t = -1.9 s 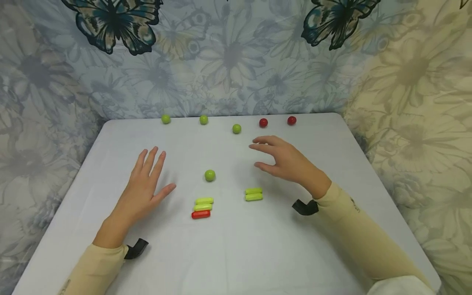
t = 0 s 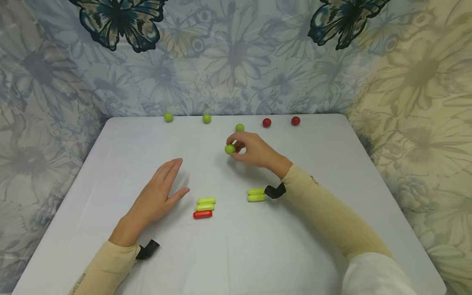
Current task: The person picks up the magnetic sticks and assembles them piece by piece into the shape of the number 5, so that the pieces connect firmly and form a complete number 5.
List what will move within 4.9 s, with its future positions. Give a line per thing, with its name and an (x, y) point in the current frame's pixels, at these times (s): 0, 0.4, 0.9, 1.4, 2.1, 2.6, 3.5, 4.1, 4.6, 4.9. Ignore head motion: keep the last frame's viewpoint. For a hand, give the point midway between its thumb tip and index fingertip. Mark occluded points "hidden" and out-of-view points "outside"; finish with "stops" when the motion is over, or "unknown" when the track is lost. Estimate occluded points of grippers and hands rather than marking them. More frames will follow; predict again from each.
green magnetic ball: (230, 149) (244, 146) (245, 151) (246, 154) (246, 154) (246, 155) (242, 157) stops
lime green magnetic stick: (206, 201) (206, 201) (206, 201) (208, 200) (212, 177) (221, 156) (226, 156) (230, 157) stops
left hand: (191, 175) (201, 181) (208, 197) (210, 200) (217, 180) (226, 158) (232, 157) (234, 158) (235, 158) (231, 152)
right hand: (235, 151) (250, 146) (251, 151) (251, 154) (252, 155) (251, 155) (247, 157) stops

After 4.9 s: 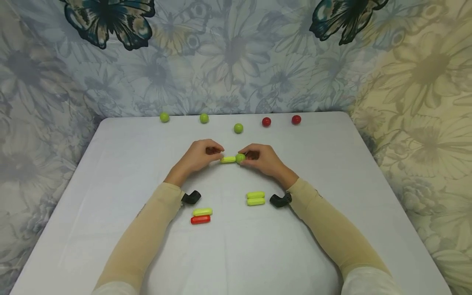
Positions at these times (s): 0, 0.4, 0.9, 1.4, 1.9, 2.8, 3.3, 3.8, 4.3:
green magnetic ball: (164, 117) (164, 117) (164, 117) (166, 121) (167, 120) (200, 144) (208, 156) (212, 161) (215, 160)
left hand: (229, 153) (189, 118) (170, 113) (171, 119) (173, 119) (207, 144) (215, 157) (219, 162) (221, 161)

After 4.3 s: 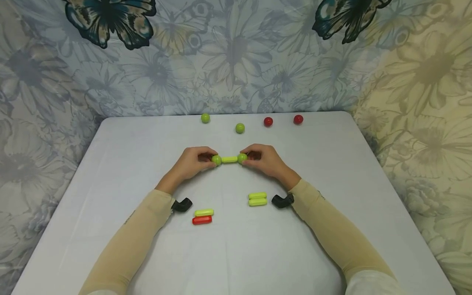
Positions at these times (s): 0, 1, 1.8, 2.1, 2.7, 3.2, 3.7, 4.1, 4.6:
lime green magnetic stick: (257, 195) (257, 195) (258, 188) (258, 188) (245, 175) (226, 169) (218, 169) stops
right hand: (248, 159) (261, 162) (261, 187) (263, 189) (251, 177) (231, 169) (223, 171) stops

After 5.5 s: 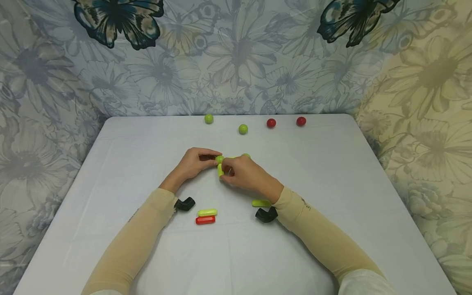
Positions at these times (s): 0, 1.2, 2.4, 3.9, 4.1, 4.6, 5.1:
right hand: (228, 177) (227, 176) (238, 158) (249, 129) (249, 130) (251, 131) (253, 132)

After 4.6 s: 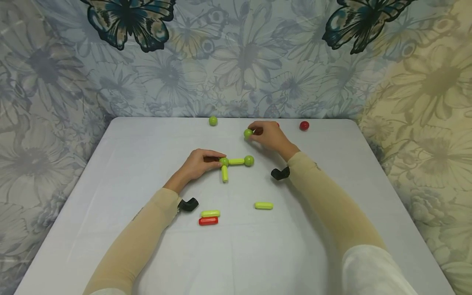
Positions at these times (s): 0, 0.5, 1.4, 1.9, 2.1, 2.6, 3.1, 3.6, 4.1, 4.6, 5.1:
lime green magnetic stick: (225, 175) (225, 175) (225, 175) (225, 175) (225, 175) (225, 175) (225, 175) (225, 175) (225, 175) (225, 175) (225, 165)
green magnetic ball: (248, 134) (251, 134) (243, 161) (233, 181) (232, 191) (226, 188) (226, 187) (225, 187) (226, 187) (226, 186) (226, 178)
lime green magnetic stick: (264, 206) (264, 206) (264, 206) (264, 206) (264, 206) (264, 206) (264, 206) (264, 206) (264, 206) (263, 205) (258, 195)
left hand: (230, 161) (230, 161) (230, 161) (230, 161) (230, 160) (230, 161) (230, 161) (230, 159) (230, 178) (234, 187) (233, 179)
right hand: (255, 134) (257, 134) (250, 163) (241, 184) (239, 192) (233, 191) (233, 190) (234, 188) (263, 190) (268, 209) (263, 198)

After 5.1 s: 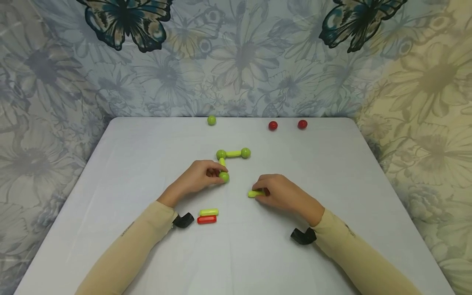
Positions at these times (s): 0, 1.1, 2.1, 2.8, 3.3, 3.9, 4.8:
lime green magnetic stick: (256, 193) (245, 172) (240, 174) stops
right hand: (261, 196) (251, 175) (244, 176) (243, 177) (243, 177) (247, 169) (278, 127)

